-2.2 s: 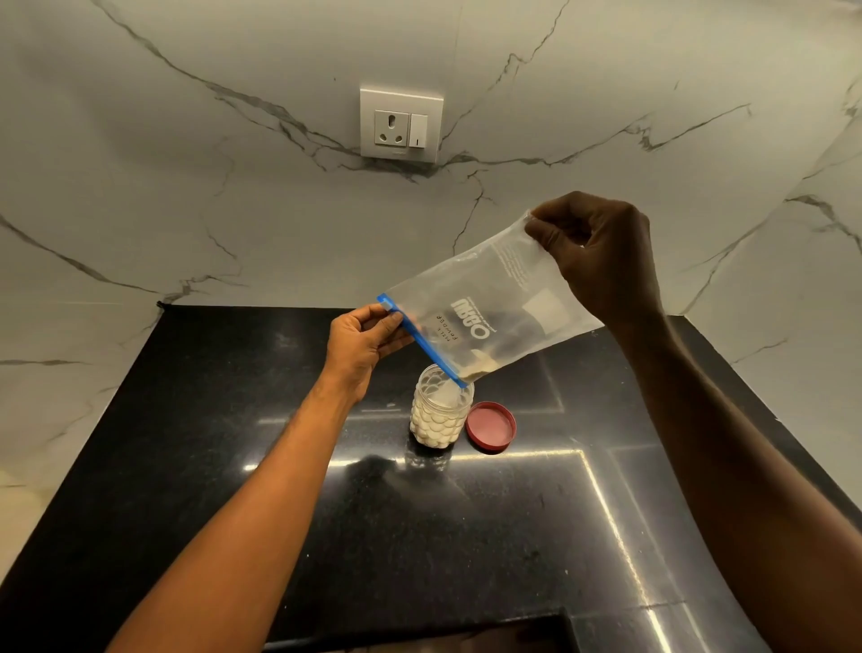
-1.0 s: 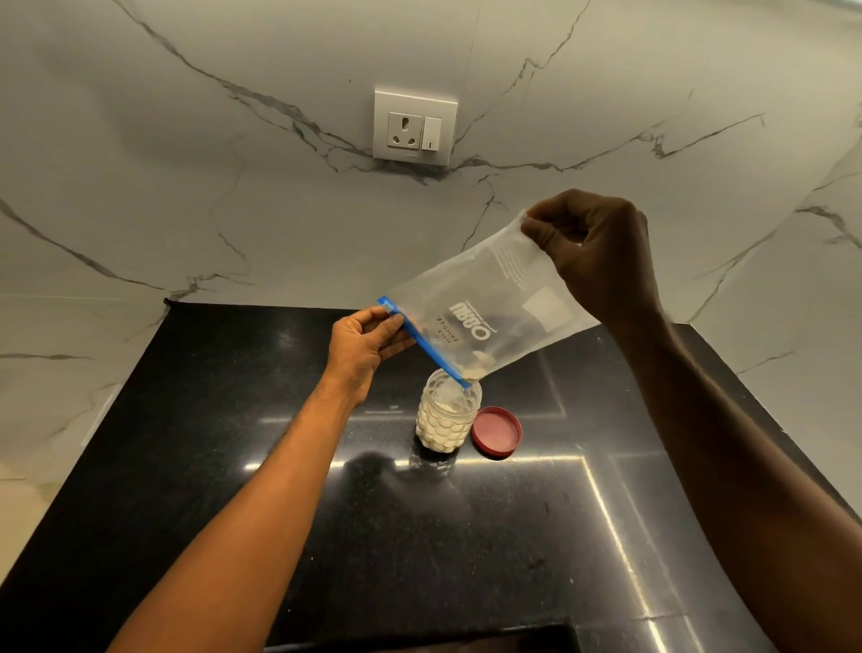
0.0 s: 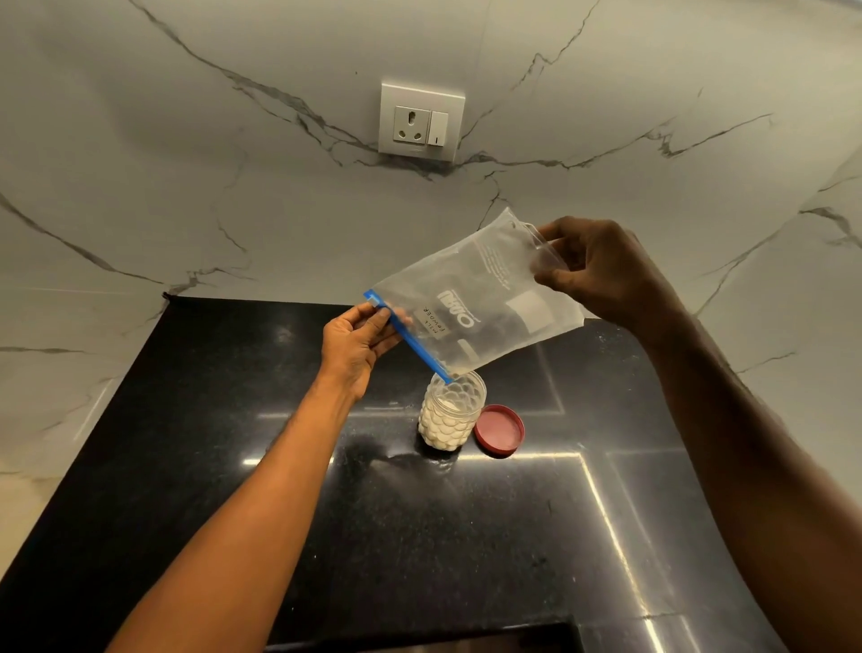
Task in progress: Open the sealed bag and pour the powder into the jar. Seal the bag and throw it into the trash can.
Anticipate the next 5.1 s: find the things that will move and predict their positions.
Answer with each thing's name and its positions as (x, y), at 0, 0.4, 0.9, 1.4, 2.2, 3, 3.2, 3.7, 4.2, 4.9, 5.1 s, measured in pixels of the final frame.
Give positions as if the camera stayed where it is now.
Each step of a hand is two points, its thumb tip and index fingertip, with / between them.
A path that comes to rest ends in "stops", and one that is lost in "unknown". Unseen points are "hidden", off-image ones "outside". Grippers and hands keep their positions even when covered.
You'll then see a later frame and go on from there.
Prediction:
clear zip bag with blue seal: (475, 295) (477, 296) (480, 301) (476, 305) (476, 308) (475, 304) (473, 304) (472, 308) (495, 314) (509, 327) (493, 355)
left hand: (386, 313)/(390, 302) (386, 314)/(390, 303) (390, 322)/(394, 310) (391, 328)/(395, 317) (391, 332)/(394, 321) (391, 334)/(395, 325) (391, 334)/(395, 324) (391, 339)/(394, 330) (396, 312)/(400, 302) (536, 255)/(543, 248) (531, 251)/(537, 247)
right hand: (534, 275)/(529, 242) (533, 262)/(529, 247) (530, 258)/(529, 241) (531, 264)/(533, 246) (532, 265)/(536, 247) (533, 253)/(536, 237) (532, 251)/(535, 235) (530, 253)/(531, 237) (577, 281)/(580, 260) (557, 276)/(565, 248) (549, 262)/(551, 247)

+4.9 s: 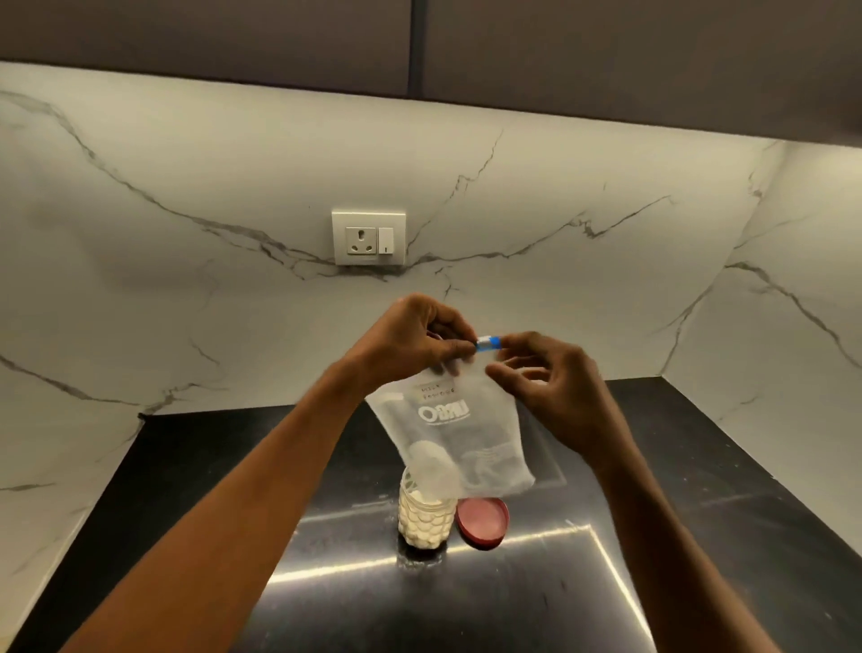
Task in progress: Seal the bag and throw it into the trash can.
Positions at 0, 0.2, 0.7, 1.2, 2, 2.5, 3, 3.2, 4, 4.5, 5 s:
clear zip bag with blue seal: (454, 420) (442, 450) (446, 428) (459, 432) (456, 420) (454, 418) (449, 412) (450, 415) (432, 402) (420, 400) (451, 447)
left hand: (471, 349)/(475, 343) (464, 348)/(469, 343) (479, 355)/(474, 348) (481, 344)/(477, 341) (417, 356)/(416, 356) (400, 348)/(401, 345) (385, 343)/(386, 339) (378, 342)/(382, 337) (402, 414)/(407, 409) (373, 415)/(384, 394) (357, 422)/(376, 427)
right hand: (488, 369)/(492, 342) (479, 356)/(480, 342) (476, 356)/(473, 356) (488, 347)/(488, 355) (502, 340)/(500, 351) (521, 340)/(515, 349) (526, 342)/(522, 346) (531, 341)/(526, 347) (483, 374)/(481, 361) (477, 406)/(455, 394) (510, 433)/(482, 405)

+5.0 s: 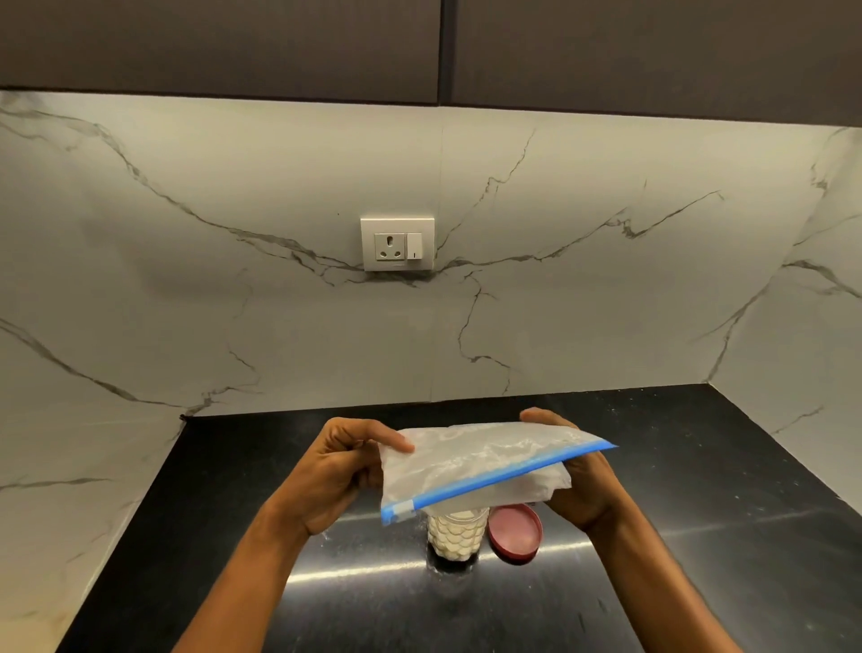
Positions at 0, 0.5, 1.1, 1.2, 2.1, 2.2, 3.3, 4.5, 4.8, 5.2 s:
clear zip bag with blue seal: (482, 464) (463, 479) (453, 452) (454, 449) (458, 422) (457, 420) (464, 440) (469, 464) (467, 468) (468, 446)
left hand: (386, 436)/(405, 442) (406, 450)/(416, 430) (357, 432)/(407, 430) (389, 422)/(414, 422) (445, 407)/(408, 349) (445, 406)/(401, 351) (447, 438)/(446, 409) (432, 456)/(443, 423) (429, 445)/(442, 420) (400, 440)/(426, 420)
right hand: (546, 453)/(515, 420) (498, 464)/(478, 446) (514, 458)/(483, 447) (506, 457)/(480, 449) (471, 421)/(466, 410) (466, 418)/(463, 408) (490, 430)/(479, 408) (513, 448)/(495, 423) (512, 444)/(492, 421) (511, 447)/(488, 430)

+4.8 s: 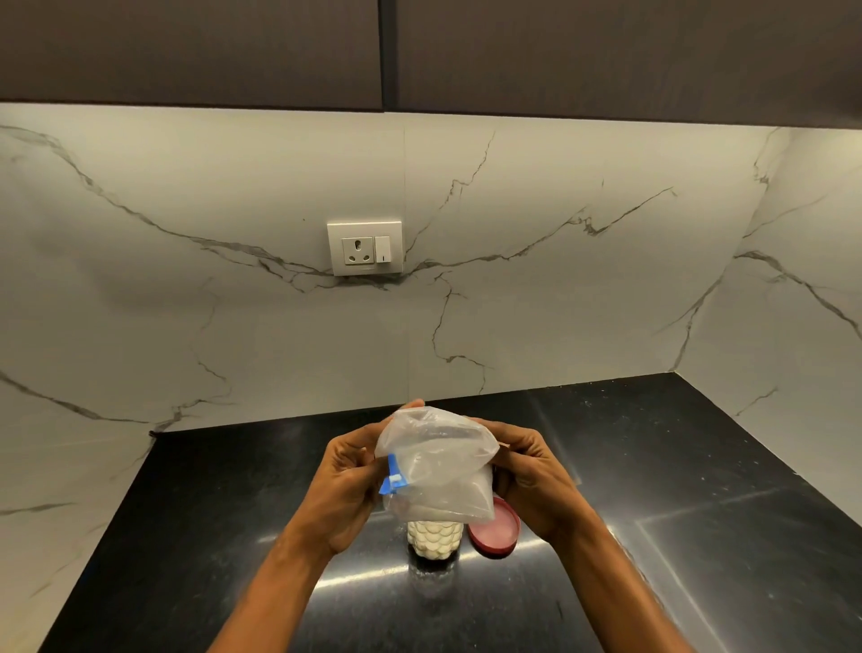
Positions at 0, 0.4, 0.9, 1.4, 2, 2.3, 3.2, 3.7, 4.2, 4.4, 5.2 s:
clear zip bag with blue seal: (438, 464) (439, 443) (441, 449) (446, 442) (429, 474) (417, 453) (312, 478) (133, 515) outside outside outside
left hand: (399, 444)/(411, 419) (371, 442)/(398, 420) (424, 455)/(407, 438) (430, 440)/(426, 439) (423, 440)/(404, 443) (403, 432)/(393, 429) (296, 482)/(288, 475) (111, 520)/(112, 525) outside outside outside
right hand: (481, 439)/(461, 418) (482, 442)/(458, 426) (482, 458)/(471, 432) (452, 442)/(463, 396) (432, 528)/(421, 457) (448, 478)/(470, 412) (328, 482)/(332, 456) (128, 522)/(145, 485) outside outside outside

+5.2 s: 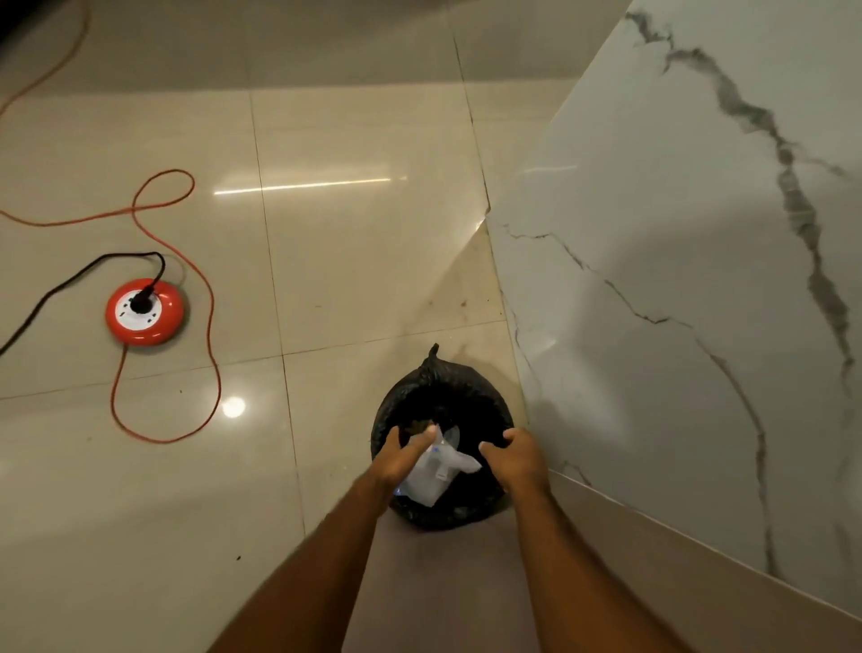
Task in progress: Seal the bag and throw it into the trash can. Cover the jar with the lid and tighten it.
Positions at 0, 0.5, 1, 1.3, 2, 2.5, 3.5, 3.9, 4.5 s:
clear zip bag with blue seal: (435, 469) (443, 438) hidden hidden hidden hidden hidden hidden hidden
left hand: (435, 425)/(396, 427) (434, 449)/(431, 455) (569, 507)/(570, 508) unknown
right hand: (479, 442)/(503, 433) (512, 455)/(512, 453) (686, 580)/(661, 523) unknown

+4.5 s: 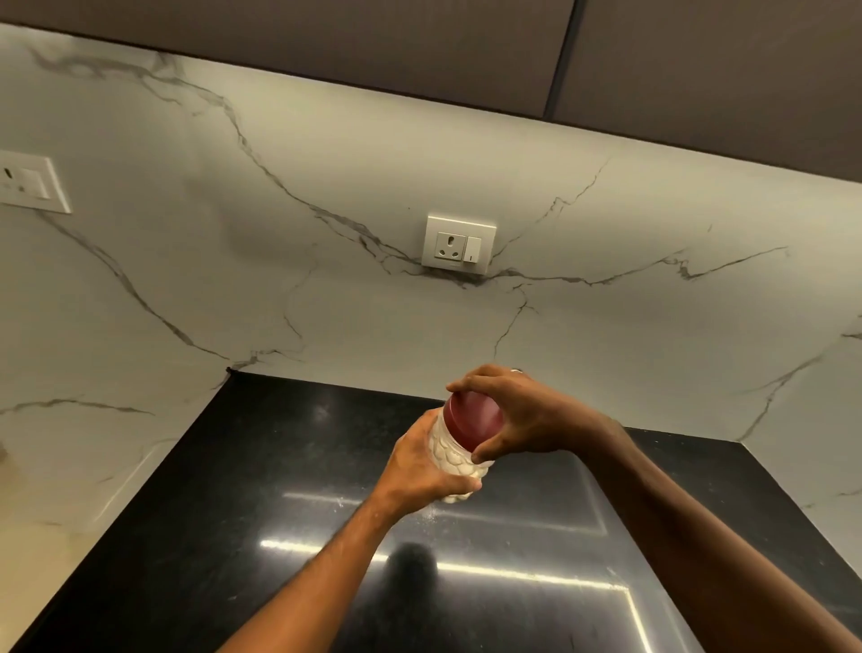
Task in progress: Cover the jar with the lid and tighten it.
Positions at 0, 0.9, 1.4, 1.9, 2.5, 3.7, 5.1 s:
right hand: (468, 454)/(446, 379) (446, 435)/(472, 399) (459, 457)/(453, 386) (469, 453)/(443, 381) (449, 437)/(453, 370) (448, 438)/(457, 377) (469, 458)/(436, 387)

